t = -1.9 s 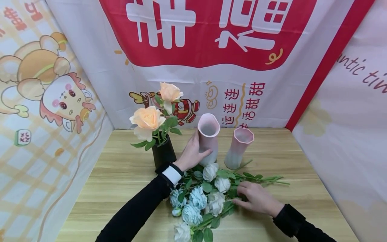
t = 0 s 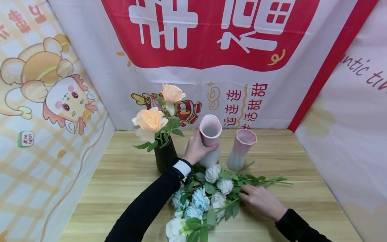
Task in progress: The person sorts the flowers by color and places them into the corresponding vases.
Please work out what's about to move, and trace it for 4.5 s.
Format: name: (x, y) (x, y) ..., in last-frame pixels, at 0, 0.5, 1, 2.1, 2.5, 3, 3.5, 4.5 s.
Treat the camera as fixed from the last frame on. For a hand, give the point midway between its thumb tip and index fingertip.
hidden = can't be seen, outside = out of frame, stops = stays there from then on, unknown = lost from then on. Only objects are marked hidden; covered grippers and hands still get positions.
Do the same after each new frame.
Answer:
white rose: (196, 224) (196, 224) (196, 209) (230, 152) (243, 115) (255, 88) (278, 82) (310, 76)
right hand: (239, 196) (239, 193) (242, 183) (247, 170) (239, 164) (239, 149) (242, 134) (252, 116)

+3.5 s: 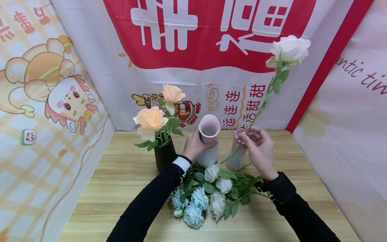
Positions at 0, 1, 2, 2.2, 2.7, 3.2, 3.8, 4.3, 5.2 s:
white rose: (275, 82) (305, 76) (298, 76) (281, 75) (238, 78) (212, 84) (209, 96) (203, 101) (203, 101)
right hand: (241, 134) (250, 116) (240, 112) (231, 114) (213, 119) (208, 122) (210, 121) (219, 125) (231, 178)

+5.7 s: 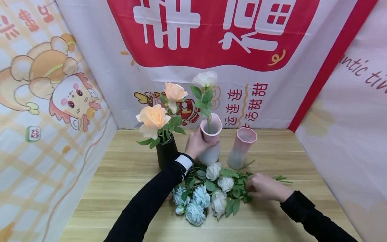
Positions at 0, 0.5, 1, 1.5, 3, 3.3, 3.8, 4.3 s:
white rose: (227, 201) (228, 201) (229, 202) (232, 190) (237, 168) (243, 152) (244, 134) (248, 124)
right hand: (246, 191) (251, 190) (253, 190) (253, 184) (251, 165) (250, 157) (247, 147) (247, 141)

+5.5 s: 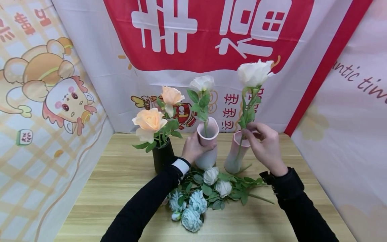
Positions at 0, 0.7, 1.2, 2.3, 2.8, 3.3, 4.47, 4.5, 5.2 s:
white rose: (250, 104) (280, 98) (276, 104) (213, 121) stops
white rose: (213, 176) (213, 176) (213, 176) (213, 176) (213, 176) (213, 176) (214, 176) (214, 176) (223, 177)
right hand: (241, 131) (252, 115) (245, 115) (217, 129) (222, 155) (236, 177) (246, 182) (246, 182) (246, 179)

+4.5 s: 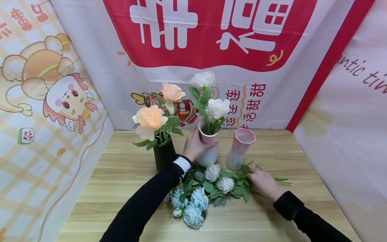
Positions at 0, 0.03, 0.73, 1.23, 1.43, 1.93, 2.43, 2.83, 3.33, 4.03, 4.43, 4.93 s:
white rose: (215, 173) (215, 173) (224, 174) (227, 171) (228, 170) (230, 165) (232, 157) (237, 144) (250, 119) (268, 117) (282, 114) (290, 114)
right hand: (247, 179) (247, 179) (247, 176) (251, 170) (253, 168) (251, 162) (248, 156) (245, 151) (240, 140) (243, 131) (252, 125) (262, 117)

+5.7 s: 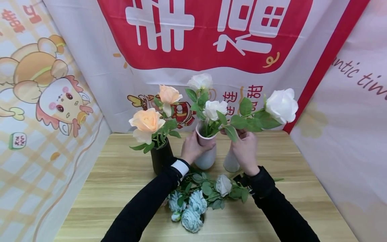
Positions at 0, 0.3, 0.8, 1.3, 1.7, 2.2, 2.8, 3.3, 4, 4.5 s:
white rose: (253, 120) (242, 120) (225, 116) (209, 134) (217, 138) stops
white rose: (226, 185) (226, 185) (226, 185) (226, 185) (226, 185) (226, 185) (226, 185) (231, 181) (234, 177) (235, 175)
right hand: (224, 124) (218, 127) (210, 126) (212, 133) (226, 149) (240, 182) (250, 182) (250, 184) (250, 173) (247, 169)

